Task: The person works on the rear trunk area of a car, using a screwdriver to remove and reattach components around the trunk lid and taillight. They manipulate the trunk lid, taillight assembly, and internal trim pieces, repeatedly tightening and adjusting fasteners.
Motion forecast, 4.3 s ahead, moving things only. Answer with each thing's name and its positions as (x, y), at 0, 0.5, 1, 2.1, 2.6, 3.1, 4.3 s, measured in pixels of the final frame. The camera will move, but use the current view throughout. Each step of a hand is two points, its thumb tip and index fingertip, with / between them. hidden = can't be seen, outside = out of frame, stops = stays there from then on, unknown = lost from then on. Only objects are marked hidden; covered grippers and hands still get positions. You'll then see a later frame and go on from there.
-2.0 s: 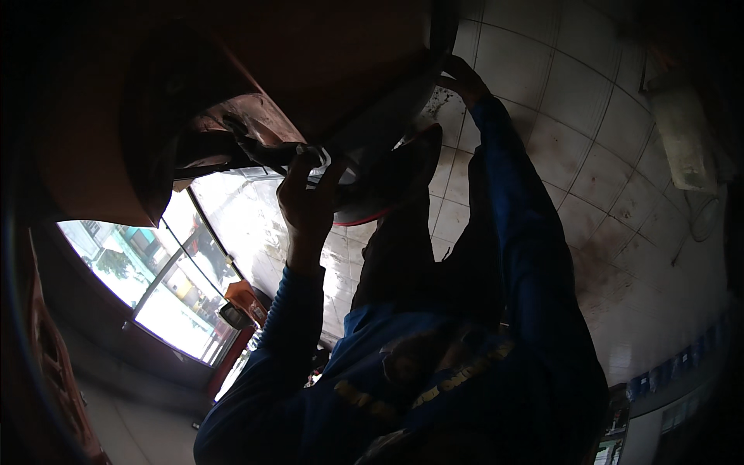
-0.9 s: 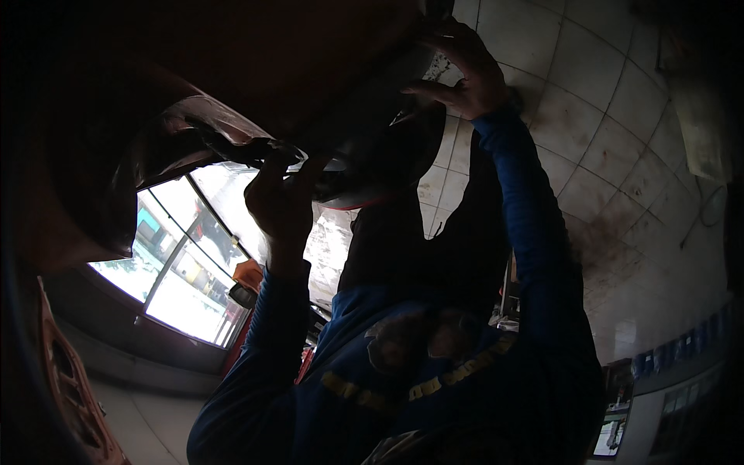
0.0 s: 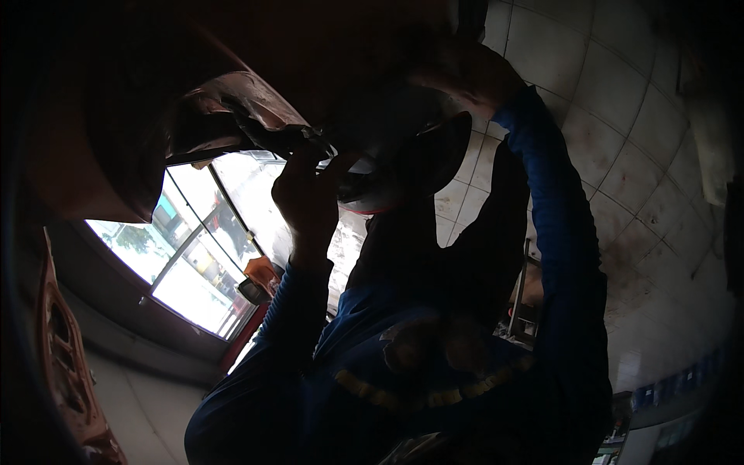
gray rear bumper cover: (378, 119) (385, 111) (376, 96) (373, 125) (393, 113) (395, 110) (339, 138)
left hand: (351, 152)/(328, 145) (373, 166)/(352, 149) (378, 168)/(358, 150) (332, 148)/(329, 139) (361, 163)/(338, 140) (356, 161)/(344, 146) (361, 145)/(341, 137)
right hand: (421, 89)/(413, 52) (425, 95)/(433, 69) (377, 145)/(354, 125) (434, 123)/(409, 123) (447, 116)/(412, 112) (439, 125)/(403, 121) (337, 21)/outside

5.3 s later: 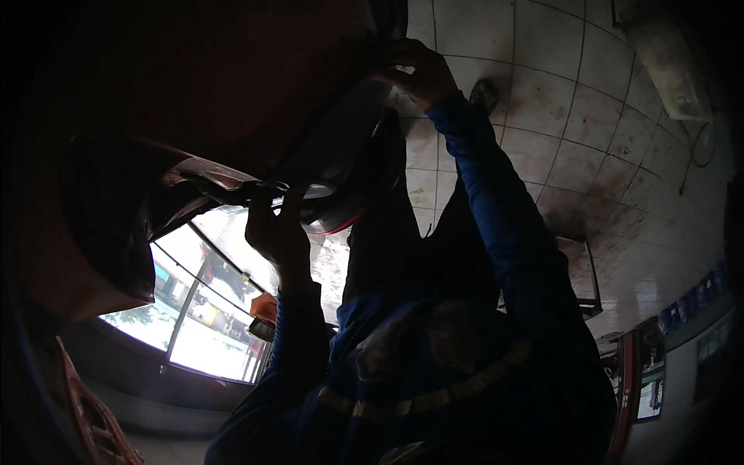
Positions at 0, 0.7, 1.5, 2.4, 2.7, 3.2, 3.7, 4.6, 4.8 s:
gray rear bumper cover: (335, 142) (329, 147) (314, 187) (331, 147) (329, 157) (335, 149) (344, 138) (343, 127) (353, 120)
left hand: (300, 186)/(284, 187) (309, 184)/(291, 185) (306, 181)/(290, 181) (308, 179)/(291, 178) (305, 182)/(289, 182) (300, 185)/(286, 187) (300, 167)/(285, 175) (313, 169)/(293, 171) (314, 160)/(295, 162)
right hand: (376, 81)/(367, 68) (375, 51)/(389, 15) (286, 55)/outside (376, 30)/outside (342, 29)/outside (357, 3)/outside outside (393, 11)/(387, 3) (408, 1)/(395, 5)

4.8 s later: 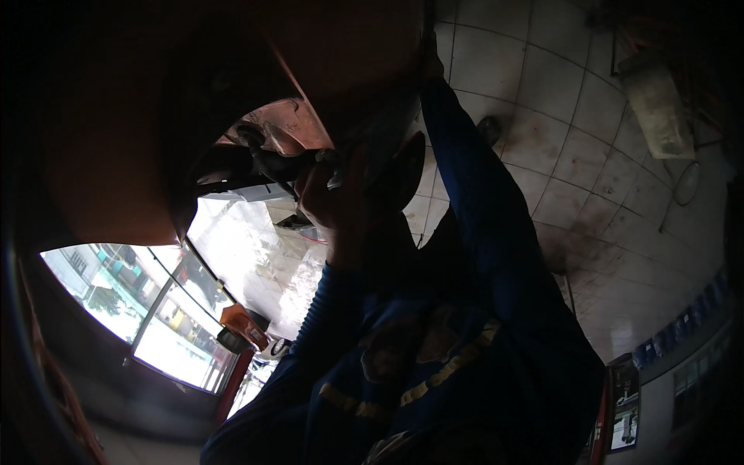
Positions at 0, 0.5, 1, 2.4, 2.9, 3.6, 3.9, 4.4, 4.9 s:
gray rear bumper cover: (381, 130) (379, 134) (362, 153) (258, 208) (255, 189) (248, 177) (229, 199) (223, 202) (218, 194)
left hand: (356, 153)/(335, 153) (357, 161)/(337, 162) (366, 156)/(354, 148) (374, 167)/(362, 161) (340, 181)/(329, 162) (244, 202)/(252, 199) (236, 178)/(251, 176) (234, 175)/(248, 170) (237, 169)/(251, 165)
right hand: (441, 35)/(425, 36) (412, 39)/(429, 32) (440, 77)/(443, 64) (437, 65)/(431, 14) (410, 64)/(409, 42) (357, 123)/(414, 92) (339, 131)/(412, 92) (351, 122)/(414, 84) (368, 115)/(414, 85)

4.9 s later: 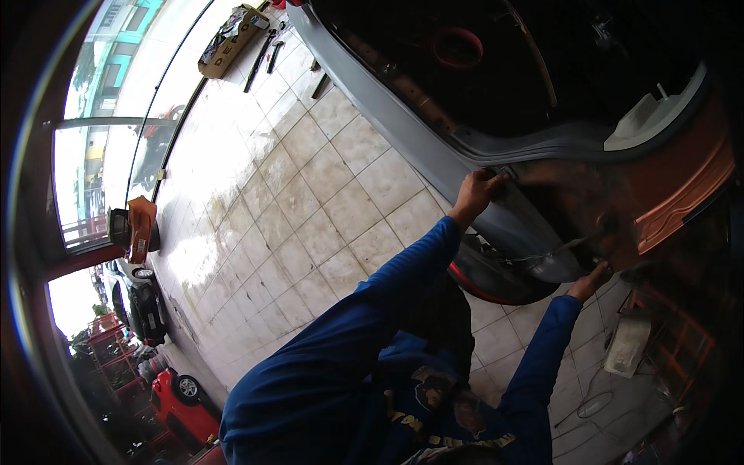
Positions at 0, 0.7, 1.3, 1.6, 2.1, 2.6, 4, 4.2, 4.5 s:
gray rear bumper cover: (418, 145) (395, 128) (399, 131) (422, 156) (448, 172) (461, 186) (436, 156) (438, 160) (435, 164)
small bolt: hidden hidden hidden hidden hidden hidden (473, 185) (483, 195) (491, 184)
left hand: (505, 176)/(500, 183) (507, 179)/(500, 180) (365, 192)/(363, 197) (421, 111)/(420, 107) (485, 99)/(490, 97) (462, 75)/(465, 74) (471, 188)/(472, 184) (482, 200)/(481, 194) (490, 192)/(490, 184)
right hand: (608, 263)/(609, 264) (615, 261)/(618, 264) (614, 272)/(613, 280) (614, 291)/(613, 292) (589, 272)/(595, 278) (599, 257)/(600, 269) (515, 215)/(542, 212) (500, 201)/(530, 197) (510, 187)/(533, 195)

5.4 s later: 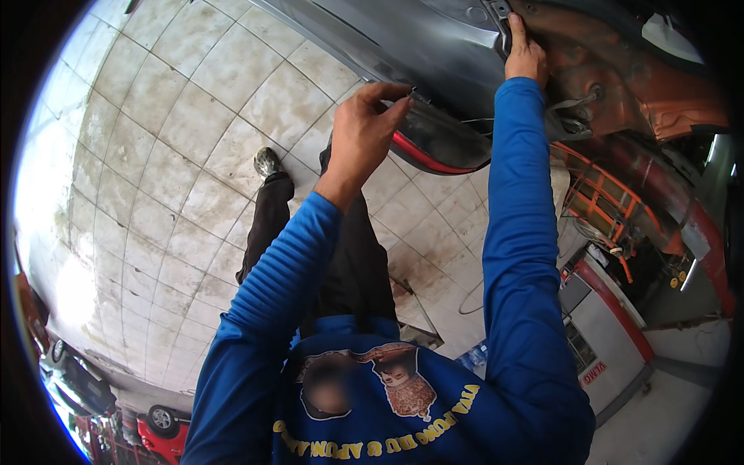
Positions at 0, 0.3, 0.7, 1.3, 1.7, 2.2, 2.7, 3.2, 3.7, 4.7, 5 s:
gray rear bumper cover: (401, 41) (367, 30) (397, 15) outside outside outside outside outside outside outside outside
small bolt: (413, 92) (475, 15) (490, 11) (483, 7) (484, 8) (474, 4) (481, 4) (487, 5) (487, 5) (487, 5) hidden
left hand: (409, 101)/(405, 93) (477, 23)/(467, 13) (491, 9)/(483, 5) (488, 8)/(479, 6) (489, 6)/(479, 5) (483, 13)/(469, 12) (477, 25)/(486, 19) outside unknown
right hand: (513, 15)/(513, 38) (500, 16)/(501, 33) (495, 20)/(488, 38) (484, 26)/(480, 43) (486, 26)/(478, 47) (481, 25)/(471, 48) (478, 25)/(467, 40) (476, 27)/(494, 33) (476, 64)/(488, 59) (468, 22)/(484, 30) (467, 18)/(482, 24)

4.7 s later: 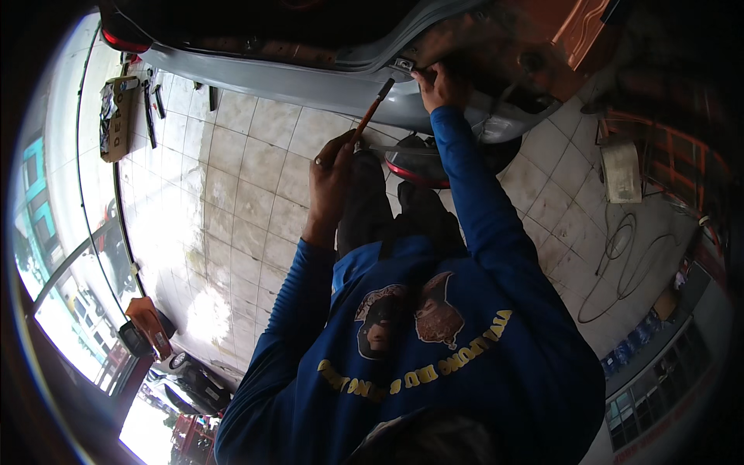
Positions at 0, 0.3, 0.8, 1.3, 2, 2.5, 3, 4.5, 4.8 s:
red T-handle socket wrench: (366, 119) (372, 106) (374, 102) (388, 109) (371, 114) stops
left hand: (351, 145)/(355, 135) (359, 119)/(367, 113) (362, 118)/(369, 110) (382, 139)/(383, 110) (344, 143)/(366, 131) (356, 146)/(339, 123) (355, 134)/(370, 125) (368, 138)/(364, 114) (352, 157)/(343, 137)
right hand: (411, 73)/(430, 68) (408, 71)/(426, 65) (409, 71)/(425, 67) (409, 70)/(428, 64) (366, 77)/(362, 86) (375, 74)/(364, 83) (380, 73)/(367, 78) (402, 58)/(379, 65) (404, 58)/(382, 67)

